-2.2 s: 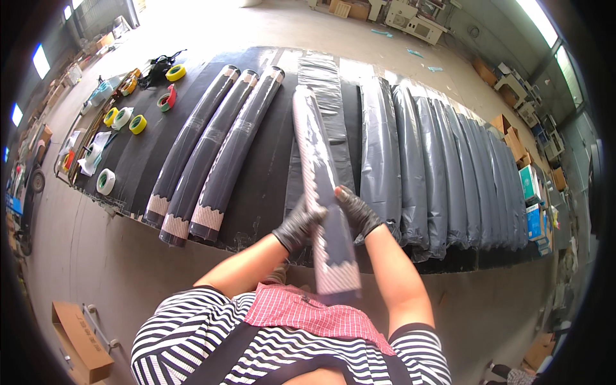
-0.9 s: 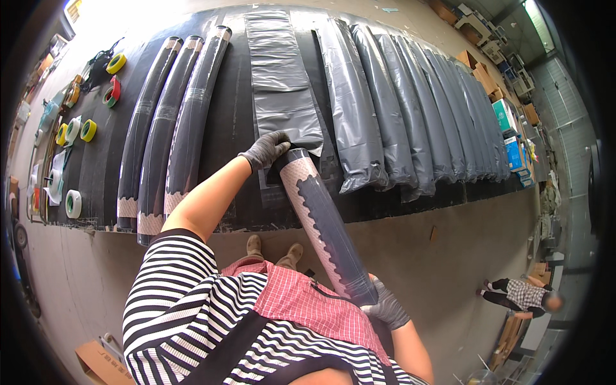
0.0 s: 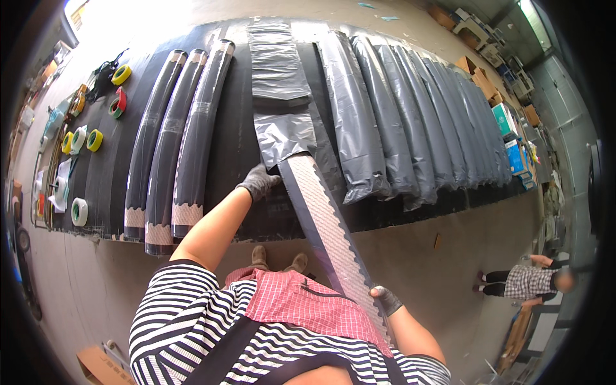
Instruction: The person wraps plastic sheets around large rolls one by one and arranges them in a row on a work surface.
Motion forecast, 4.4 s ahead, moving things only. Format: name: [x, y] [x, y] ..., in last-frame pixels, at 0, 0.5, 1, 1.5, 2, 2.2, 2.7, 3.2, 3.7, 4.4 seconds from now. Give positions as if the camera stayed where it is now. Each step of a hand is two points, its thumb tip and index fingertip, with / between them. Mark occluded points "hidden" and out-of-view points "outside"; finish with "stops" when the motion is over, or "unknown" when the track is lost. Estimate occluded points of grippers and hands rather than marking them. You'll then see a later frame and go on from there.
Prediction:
dark rolled mat with pink patterned edge: [332, 236] [342, 249] [295, 219] [300, 255] hidden hidden hidden hidden hidden hidden
long gray plastic bag: [280, 94] [279, 122] [275, 103] [276, 127] [281, 129] [280, 133] [287, 147] [287, 161] [285, 163] [287, 159]
left hand: [277, 177]/[270, 166] [304, 228]/[308, 224] [273, 175]/[269, 173] [275, 232]/[279, 227] [285, 233]/[290, 230] [292, 234]/[298, 231] [302, 251]/[303, 236] [270, 245]/[270, 246] [280, 249]/[281, 252] [291, 219]/[299, 201]
right hand: [370, 293]/[354, 285] [363, 265]/[343, 258] [303, 155]/[305, 159] [318, 227]/[315, 223] [323, 223]/[321, 217] [325, 219]/[323, 216] [328, 250]/[327, 251] [323, 273]/[324, 276] [287, 262]/[285, 256] [367, 322]/[370, 322]

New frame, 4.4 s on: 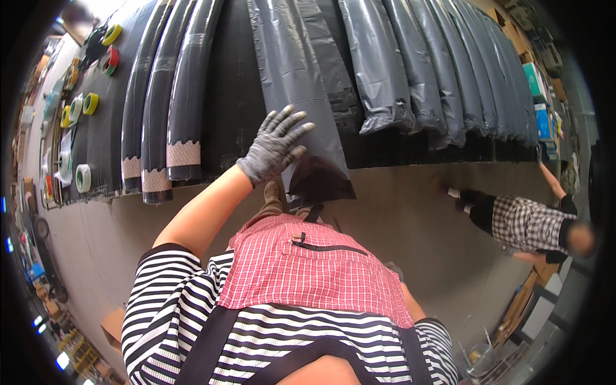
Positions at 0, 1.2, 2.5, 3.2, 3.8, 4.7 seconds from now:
long gray plastic bag: [296, 82] [297, 66] [295, 52] [332, 35] [344, 36] [344, 37]
dark rolled mat with pink patterned edge: [190, 77] [190, 77] [190, 77] [190, 77] [190, 77] [205, 60]
left hand: [300, 149]/[309, 128] [302, 184]/[305, 159] [306, 172]/[299, 162] [316, 61]/[321, 59] [308, 70]/[316, 60] [206, 71]/[195, 64]
right hand: [379, 269]/[381, 270] [341, 141]/[335, 146] [340, 160]/[346, 138] [338, 120]/[368, 92] [352, 116]/[382, 90] [269, 132]/[273, 105]

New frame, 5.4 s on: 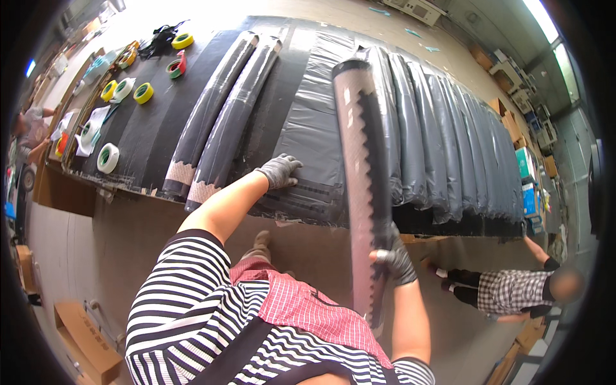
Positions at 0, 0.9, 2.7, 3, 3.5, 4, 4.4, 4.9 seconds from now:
dark rolled mat with pink patterned edge: [366, 188] [322, 259] hidden hidden hidden hidden hidden hidden
long gray plastic bag: [313, 125] [327, 105] [313, 152] [324, 131] [320, 148] [320, 145] [318, 145] [314, 145]
left hand: [295, 176]/[300, 166] [304, 156]/[304, 152] [263, 249]/[268, 247] [282, 219]/[281, 219] [276, 248]/[280, 243] [264, 237]/[269, 231] [313, 221]/[330, 205] [304, 221]/[332, 202]
right hand: [374, 256]/[378, 218] [327, 326]/[327, 298] [300, 260]/[299, 254] [329, 225]/[331, 223] [282, 247]/[283, 240] [326, 305]/[329, 304] [307, 272]/[309, 273] [323, 228]/[313, 230]

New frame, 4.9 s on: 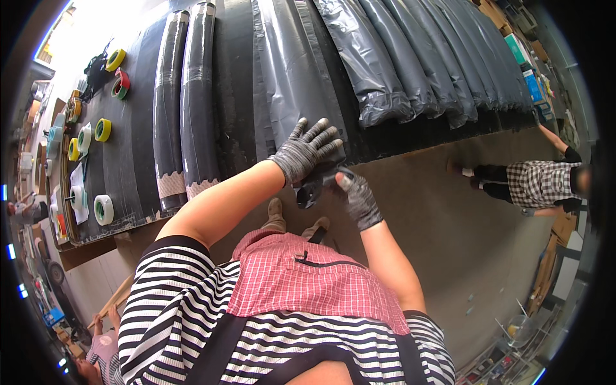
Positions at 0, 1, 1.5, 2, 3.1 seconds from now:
long gray plastic bag: [295, 87] [281, 62] [289, 56] [293, 55] [325, 31]
left hand: [317, 172]/[338, 141] [308, 166]/[308, 142] [306, 156]/[302, 152] [294, 99]/[284, 97] [300, 64]/[303, 50]
right hand: [340, 174]/[330, 179] [322, 152]/[324, 133] [334, 147]/[340, 132] [306, 148]/[339, 114] [363, 120]/[379, 93]

